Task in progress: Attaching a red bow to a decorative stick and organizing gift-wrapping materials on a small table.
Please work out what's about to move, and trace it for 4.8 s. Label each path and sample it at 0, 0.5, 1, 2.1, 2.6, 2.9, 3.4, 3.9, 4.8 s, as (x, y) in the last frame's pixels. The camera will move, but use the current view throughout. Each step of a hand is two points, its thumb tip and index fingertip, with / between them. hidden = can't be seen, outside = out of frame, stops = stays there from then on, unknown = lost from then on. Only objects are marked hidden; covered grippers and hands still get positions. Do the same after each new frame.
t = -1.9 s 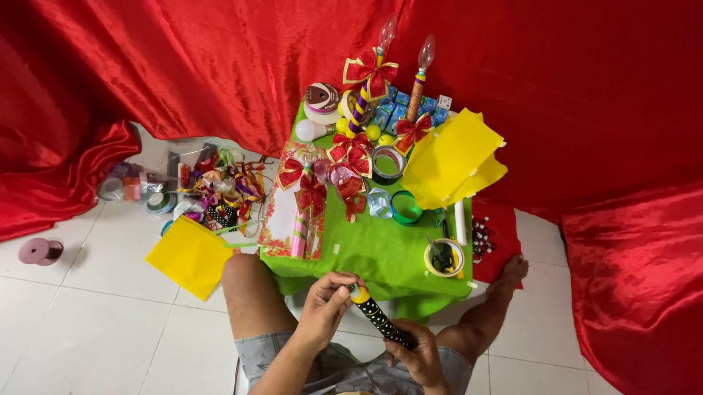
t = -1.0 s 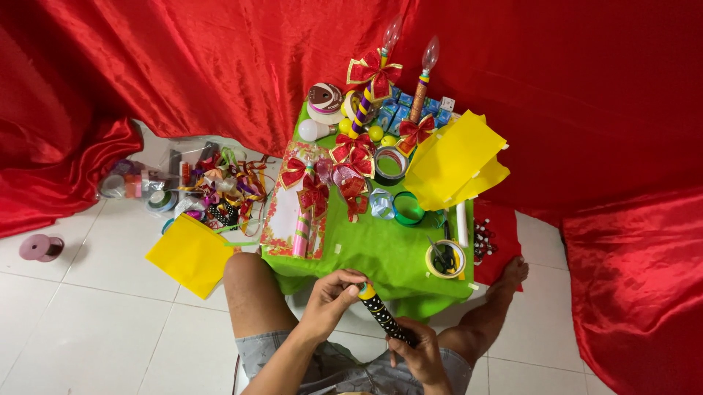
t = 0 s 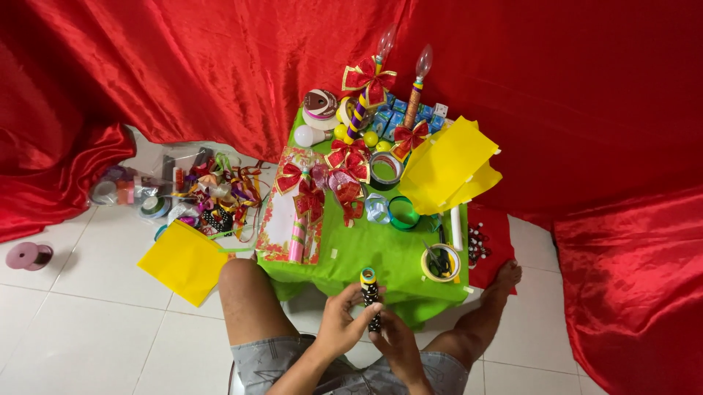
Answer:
black polka-dot stick with yellow tip: (372, 304) (369, 313) (366, 315) (363, 286) (338, 243) stops
left hand: (381, 305)/(380, 289) (363, 296)/(371, 282) (362, 294)/(362, 286) (362, 285)/(377, 276) (337, 232)/(350, 232) (341, 238)/(348, 237) stops
right hand: (371, 333)/(374, 317) (373, 342)/(364, 332) (370, 340)/(364, 334) (376, 317)/(360, 305) (387, 284)/(382, 277) (391, 264)/(386, 257) (391, 213)/(391, 201) (388, 198)/(392, 186) (402, 193)/(405, 180)

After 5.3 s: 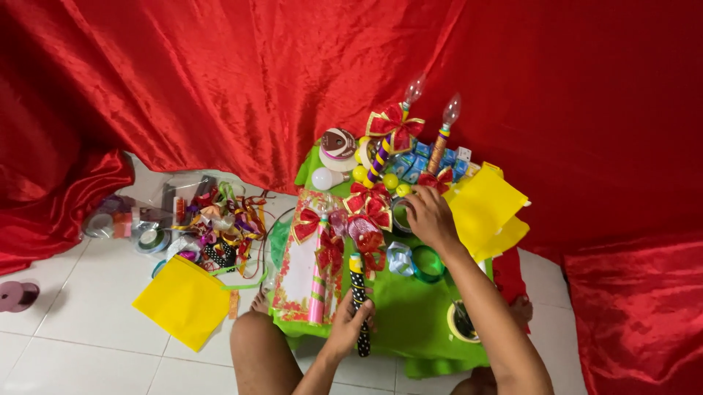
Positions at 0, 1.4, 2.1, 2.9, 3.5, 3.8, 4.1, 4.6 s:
black polka-dot stick with yellow tip: (359, 305) (362, 308) (358, 332) (308, 367) (301, 295) (295, 299) (290, 301) (288, 298)
purple and yellow striped candle with bow: (382, 157) (385, 149) (367, 249) (350, 284) (364, 294) (365, 296) (361, 301) (350, 293)
pink striped candle with bow: (320, 276) (320, 276) (320, 276) (320, 276) (322, 272) (315, 262) stops
left hand: (370, 301)/(372, 292) (372, 305)/(376, 299) (379, 336)/(372, 330) (324, 372)/(320, 367) (321, 300)/(302, 302) (308, 300)/(296, 301) (302, 300)/(292, 295) (300, 299)/(291, 293)
right hand: (408, 209)/(406, 198) (375, 155)/(384, 168) (362, 264)/(364, 267) (343, 300)/(350, 302) (359, 309)/(361, 308) (359, 314)/(362, 309) (354, 319)/(359, 317) (342, 306)/(349, 305)

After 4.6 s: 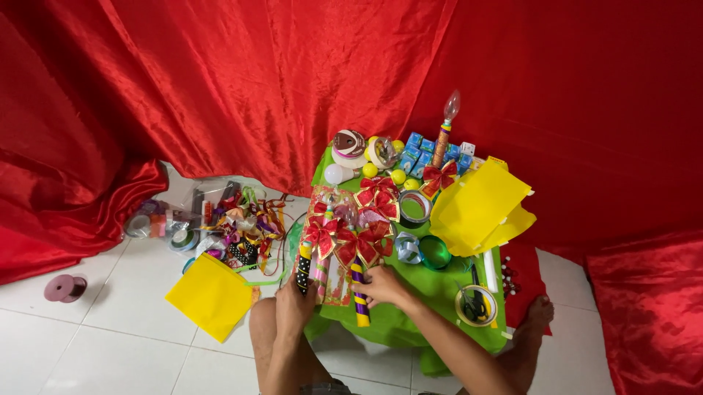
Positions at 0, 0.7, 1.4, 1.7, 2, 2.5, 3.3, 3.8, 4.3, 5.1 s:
purple and yellow striped candle with bow: (358, 276) (361, 289) (368, 265) (360, 272) (361, 268) (365, 267) (372, 267) (357, 267) stops
right hand: (352, 289)/(358, 290) (360, 304)/(364, 304) (363, 278)/(365, 277) (355, 286)/(360, 286) (357, 281)/(362, 277) (362, 279)/(367, 268) (368, 276)/(373, 272) (351, 278)/(359, 270) (356, 233)/(355, 236) (359, 202)/(358, 204)

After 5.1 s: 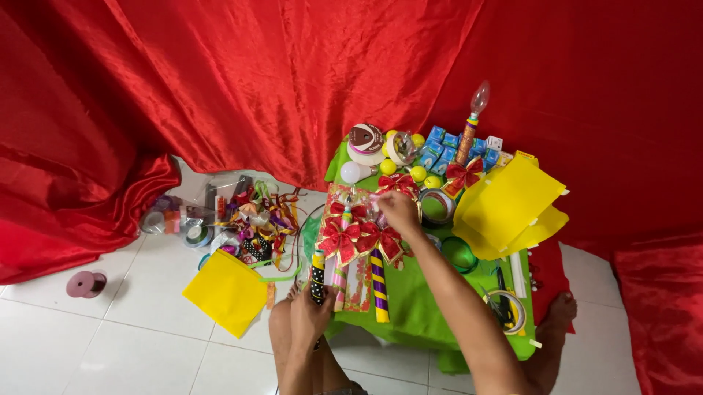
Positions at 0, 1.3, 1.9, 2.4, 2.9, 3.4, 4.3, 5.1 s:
black polka-dot stick with yellow tip: (317, 296) (414, 310) (428, 306) (424, 308) (428, 342) (432, 375) (430, 378) (440, 381)
clear flame-shaped light bulb: (403, 148) (403, 148) (404, 147) (433, 143) (500, 289) (484, 329) (474, 328) (487, 331)
left hand: (332, 290)/(326, 294) (433, 318)/(432, 311) (446, 316)/(445, 311) (439, 310)/(439, 308) (438, 344)/(442, 342) (443, 387)/(442, 382) (442, 386)/(441, 383) (452, 391)/(450, 388)
right hand: (378, 201)/(377, 204) (430, 167)/(430, 161) (404, 140)/(414, 135) (435, 138)/(438, 131) (520, 286)/(514, 269) (501, 324)/(489, 298) (477, 317)/(469, 292) (486, 318)/(483, 294)

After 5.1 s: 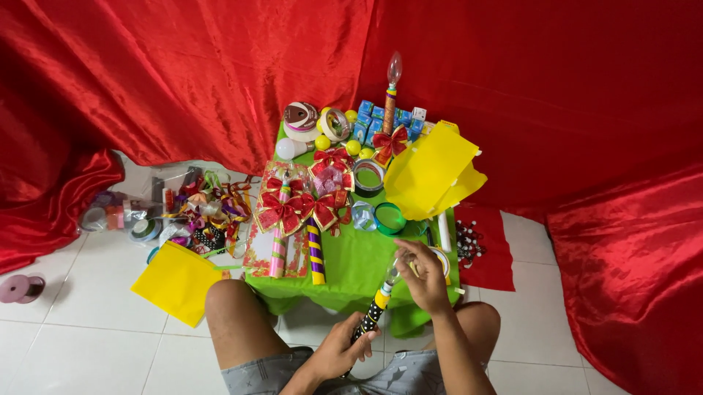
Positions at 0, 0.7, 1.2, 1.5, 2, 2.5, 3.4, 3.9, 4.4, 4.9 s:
black polka-dot stick with yellow tip: (366, 326) (369, 326) (367, 327) (365, 325) (360, 323) (356, 320) (363, 263) stops
clear flame-shaped light bulb: (397, 270) (397, 271) (394, 271) (390, 271) (386, 268) (383, 266) (372, 198) (364, 198) (345, 201) (325, 207)
left hand: (376, 332)/(376, 331) (376, 333)/(379, 332) (375, 334)/(378, 333) (372, 332)/(376, 333) (368, 332)/(368, 331) (366, 328)/(363, 322) (364, 256)/(367, 247) (361, 254)/(366, 249) (360, 256)/(361, 245) (356, 256)/(357, 253)
right hand: (398, 261)/(396, 241) (398, 263)/(399, 242) (401, 267)/(394, 243) (393, 264)/(392, 243) (390, 270)/(386, 243) (384, 267)/(386, 245) (371, 276)/(371, 257) (366, 279)/(369, 257) (391, 248)/(377, 248) (365, 213)/(364, 209)

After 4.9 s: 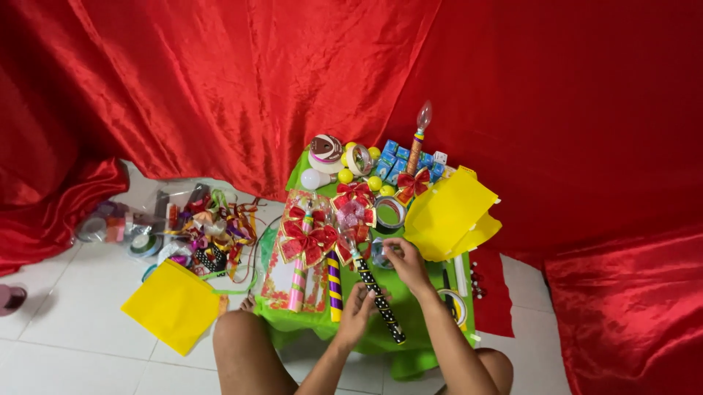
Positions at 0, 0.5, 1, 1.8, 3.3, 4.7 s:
black polka-dot stick with yellow tip: (378, 298) (378, 300) (379, 300) (379, 300) (381, 310) (373, 326)
clear flame-shaped light bulb: (346, 239) (347, 244) (351, 244) (351, 243) (380, 242) (390, 256)
red bow with gold trim: (354, 196) (354, 196) (352, 195) (361, 166) (411, 292) (382, 292)
left hand: (373, 292)/(373, 288) (375, 297)/(376, 293) (376, 296)/(378, 294) (375, 296)/(376, 295) (385, 300)/(382, 281) (386, 303)/(385, 302)
right hand: (385, 249)/(382, 244) (369, 207)/(366, 197) (359, 193)/(356, 187) (373, 168)/(374, 163) (412, 293)/(411, 284) (391, 288)/(390, 284)

